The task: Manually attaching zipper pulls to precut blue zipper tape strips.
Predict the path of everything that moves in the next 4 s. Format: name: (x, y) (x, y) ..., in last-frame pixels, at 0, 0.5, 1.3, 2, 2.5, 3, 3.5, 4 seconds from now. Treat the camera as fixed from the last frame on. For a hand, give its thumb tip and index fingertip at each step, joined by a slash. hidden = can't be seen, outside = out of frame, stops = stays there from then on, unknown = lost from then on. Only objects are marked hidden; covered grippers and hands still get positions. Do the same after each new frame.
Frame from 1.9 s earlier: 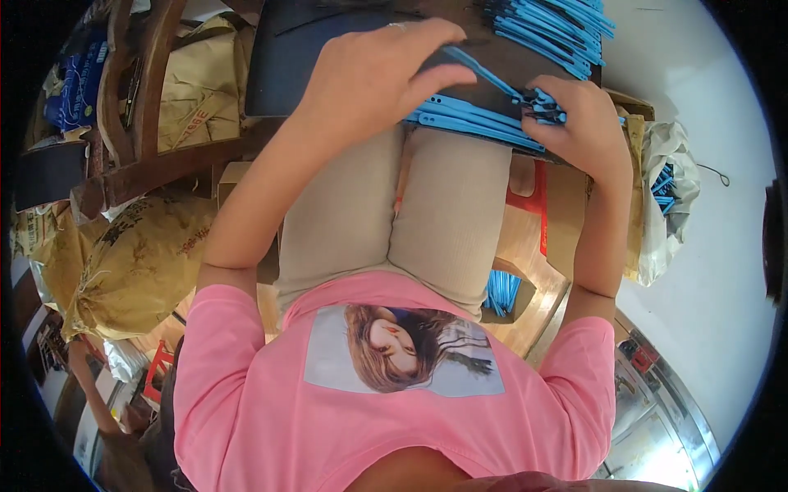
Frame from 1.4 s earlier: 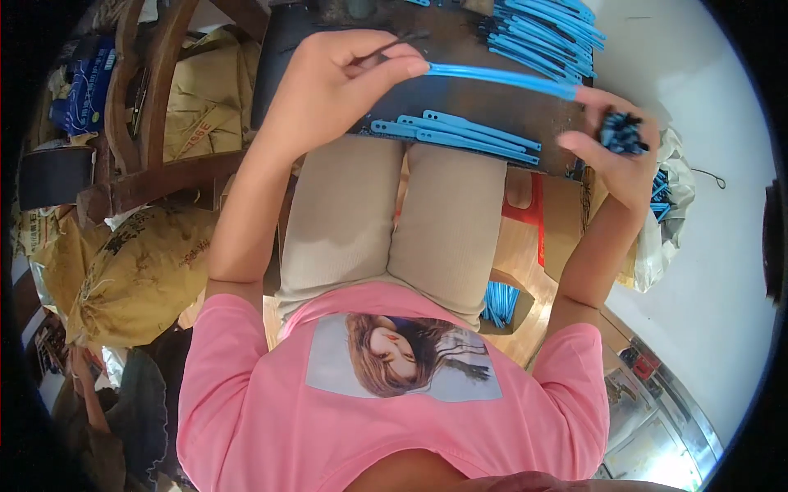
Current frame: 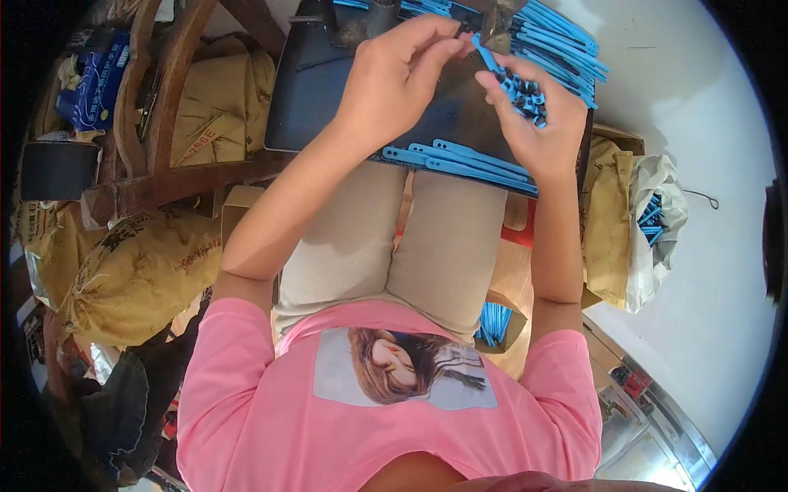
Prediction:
bundle of blue and black strips: (526, 98) (527, 96) (532, 128) (587, 146) (507, 148) (502, 153) (629, 179) (528, 211)
blue plastic strip: (486, 57) (492, 55) (500, 91) hidden hidden hidden hidden hidden
blue plastic strip: (468, 162) (468, 162) (468, 162) (468, 162) (468, 162) (457, 151) (454, 118) (519, 172)
thin black strip: (463, 31) (472, 37) (490, 69) hidden hidden hidden hidden hidden
thin black strip: hidden hidden (398, 56) (421, 59) (436, 61) (440, 126) (396, 91) (396, 173)
left hand: (452, 46)/(455, 37) (463, 51)/(467, 41) (474, 109)/(484, 101) (406, 55)/(415, 44) (426, 82)/(424, 77) (423, 142)/(416, 129) (392, 123)/(376, 112) (435, 192)/(421, 179)
right hand: (480, 79)/(495, 56) (485, 74)/(503, 59) (482, 105)/(501, 81) (523, 114)/(549, 116) (491, 161)/(499, 134) (491, 166)/(493, 139) (599, 126)/(608, 125) (554, 148)/(547, 135)

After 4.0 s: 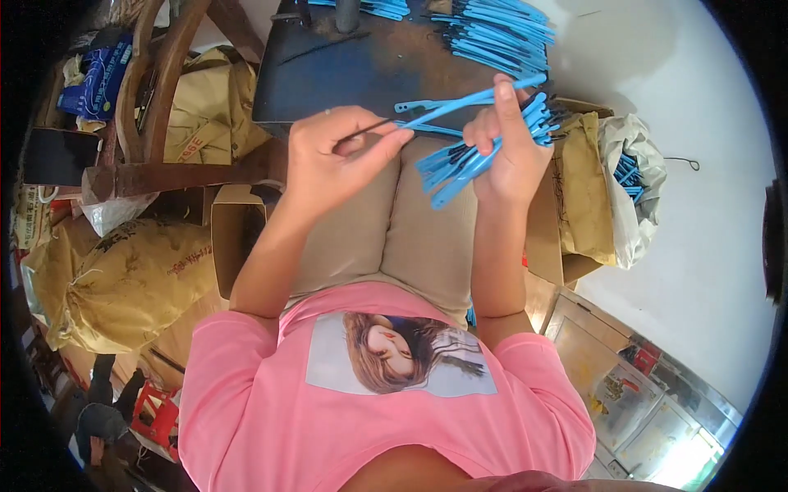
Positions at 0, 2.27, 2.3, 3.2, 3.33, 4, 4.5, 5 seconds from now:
bundle of blue and black strips: (490, 148) (488, 64) (488, 65) (487, 57) (490, 66) (489, 105) (479, 102) (610, 115)
blue plastic strip: (468, 100) (448, 33) (447, 33) (442, 32) (458, 51) hidden hidden hidden
blue plastic strip: (431, 105) (431, 105) (431, 105) (431, 105) (431, 105) (436, 105) (435, 95) (439, 38)
thin black strip: (366, 129) (426, 24) (426, 25) (435, 31) (457, 44) hidden hidden hidden
thin black strip: (325, 47) (325, 47) (325, 47) (325, 47) (325, 47) (383, 61) (421, 74) (389, 64)
left hand: (401, 138)/(387, 129) (416, 34)/(413, 22) (416, 34)/(412, 23) (424, 41)/(421, 30) (438, 67)/(439, 50) (335, 46)/(346, 31) (413, 90)/(407, 75) (398, 77)/(388, 70)
right hand: (500, 85)/(495, 80) (453, 53)/(455, 33) (455, 52)/(457, 32) (443, 51)/(455, 31) (442, 61)/(452, 39) (478, 107)/(476, 84) (472, 113)/(463, 87) (579, 71)/(589, 65)

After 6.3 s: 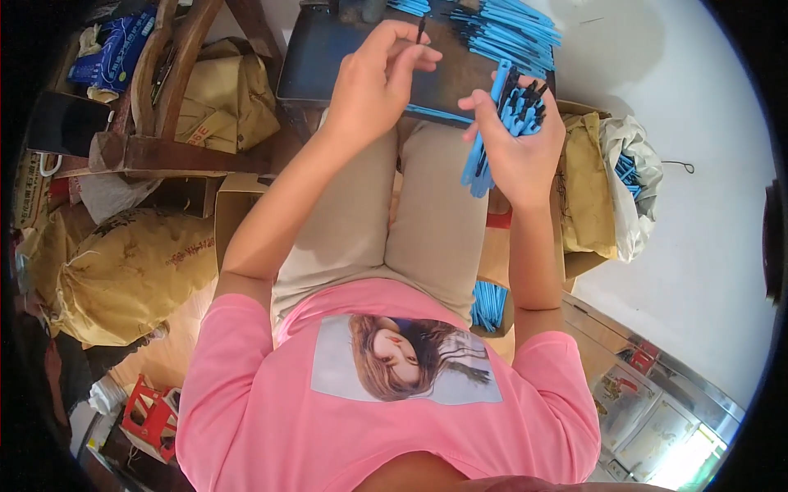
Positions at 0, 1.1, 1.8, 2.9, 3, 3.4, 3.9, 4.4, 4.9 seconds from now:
bundle of blue and black strips: (512, 123) (532, 59) (527, 70) (491, 46) (494, 49) (493, 47) (494, 50) (510, 56) (557, 82)
blue plastic strip: (497, 89) (500, 57) (507, 50) (465, 21) (469, 23) (466, 22) (465, 25) (488, 36) (558, 71)
thin black strip: (421, 30) (434, 12) (434, 12) (450, 13) (451, 13) (451, 11) (452, 13) (470, 58) (564, 61)
left hand: (415, 50)/(418, 40) (428, 28)/(432, 22) (427, 25)/(431, 20) (438, 23)/(444, 15) (438, 24)/(444, 16) (441, 25)/(447, 16) (444, 23)/(449, 13) (438, 68)/(443, 57) (423, 86)/(418, 74)
right hand: (480, 93)/(491, 80) (503, 41)/(503, 34) (500, 52)/(510, 29) (467, 39)/(473, 22) (469, 39)/(477, 24) (469, 38)/(475, 24) (464, 41)/(474, 29) (470, 41)/(485, 33) (529, 56)/(535, 60)

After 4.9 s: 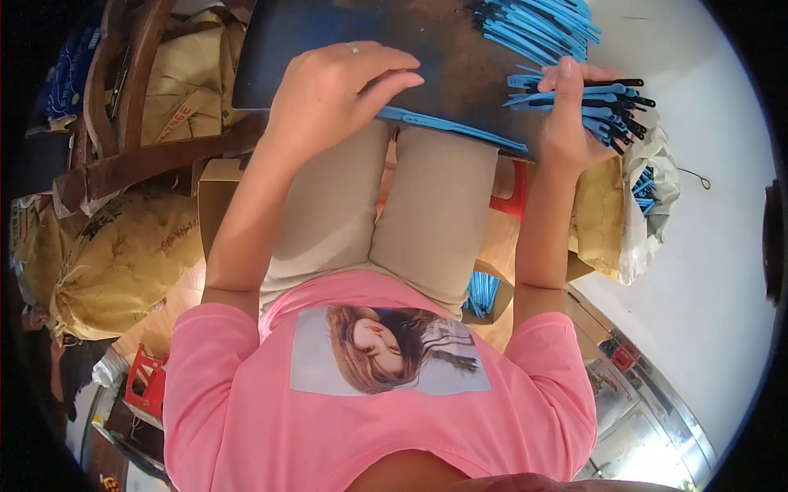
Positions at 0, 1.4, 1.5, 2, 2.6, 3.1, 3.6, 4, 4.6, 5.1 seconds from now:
bundle of blue and black strips: (593, 106) (511, 43) (508, 42) (525, 62) stops
left hand: (414, 84)/(410, 67) (409, 55)/(396, 55) (412, 56)/(399, 56) (290, 169)/(288, 160) (265, 218)/(257, 231) (264, 205)/(256, 234) (258, 206)/(259, 222) (256, 209)/(247, 229) (255, 220)/(235, 230) (243, 217)/(230, 219)
right hand: (560, 59)/(567, 66) (494, 62)/(525, 25) (496, 64)/(529, 22) (548, 74)/(567, 68) (451, 162)/(457, 162) (454, 159)/(459, 156) (455, 155)/(461, 150) (445, 152)/(450, 149) (428, 148)/(435, 144) (420, 148)/(424, 142)

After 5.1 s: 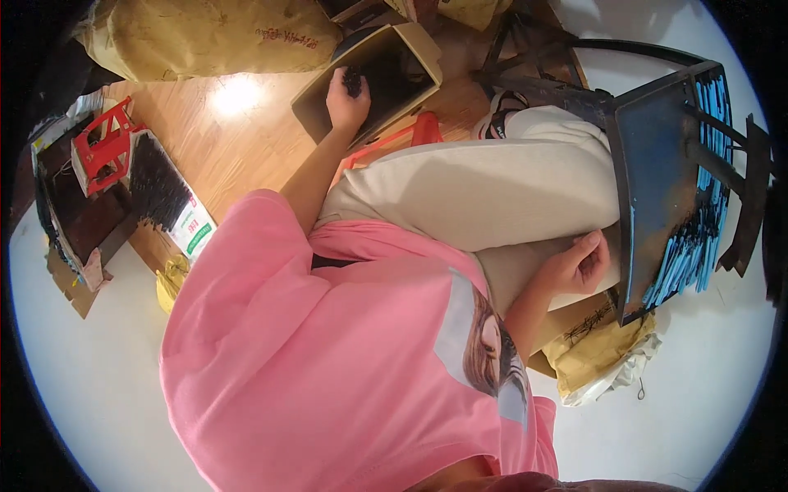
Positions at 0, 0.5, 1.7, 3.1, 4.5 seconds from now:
bunch of black strips: (352, 82) (346, 78) (375, 92) (501, 189) (680, 189)
left hand: (368, 84)/(355, 73) (362, 70)/(355, 70) (373, 39)/(371, 55) (519, 246)/(525, 209) (687, 199)/(714, 191)
right hand: (594, 235)/(596, 232) (596, 230)/(597, 228) (522, 160)/(546, 131) (546, 251)/(554, 245) (614, 310)/(623, 307)

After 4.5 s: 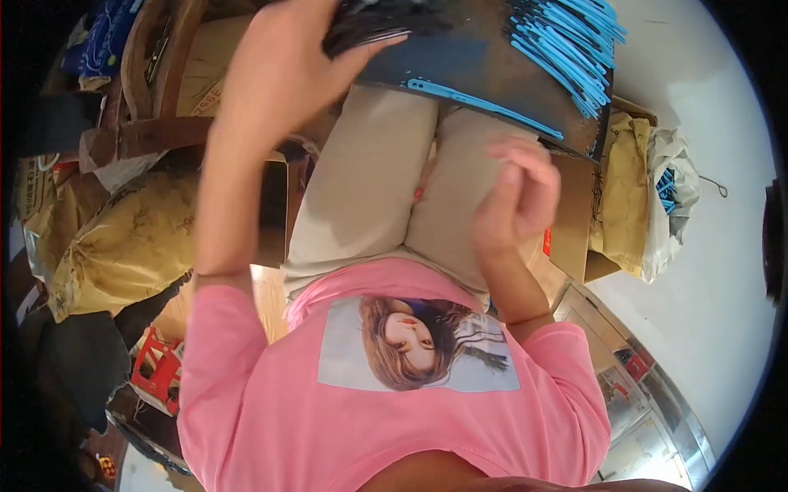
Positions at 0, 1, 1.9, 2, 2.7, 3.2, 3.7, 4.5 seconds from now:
blue plastic strip: (490, 107) (481, 100) (590, 72) (581, 64) outside outside (533, 15) (520, 107)
bunch of black strips: (382, 18) (369, 5) stops
thin black strip: hidden hidden hidden hidden outside outside (457, 13) hidden
left hand: (383, 16)/outside (412, 31)/(414, 9) outside outside outside (497, 3)/outside (489, 20)/(487, 8) (404, 28)/(419, 20)
right hand: (509, 164)/(510, 152) (533, 119)/(529, 98) (596, 81)/(581, 59) (582, 71)/(568, 52) (515, 1)/outside (516, 8)/(520, 2) (502, 10)/(508, 6) (513, 115)/(514, 97)

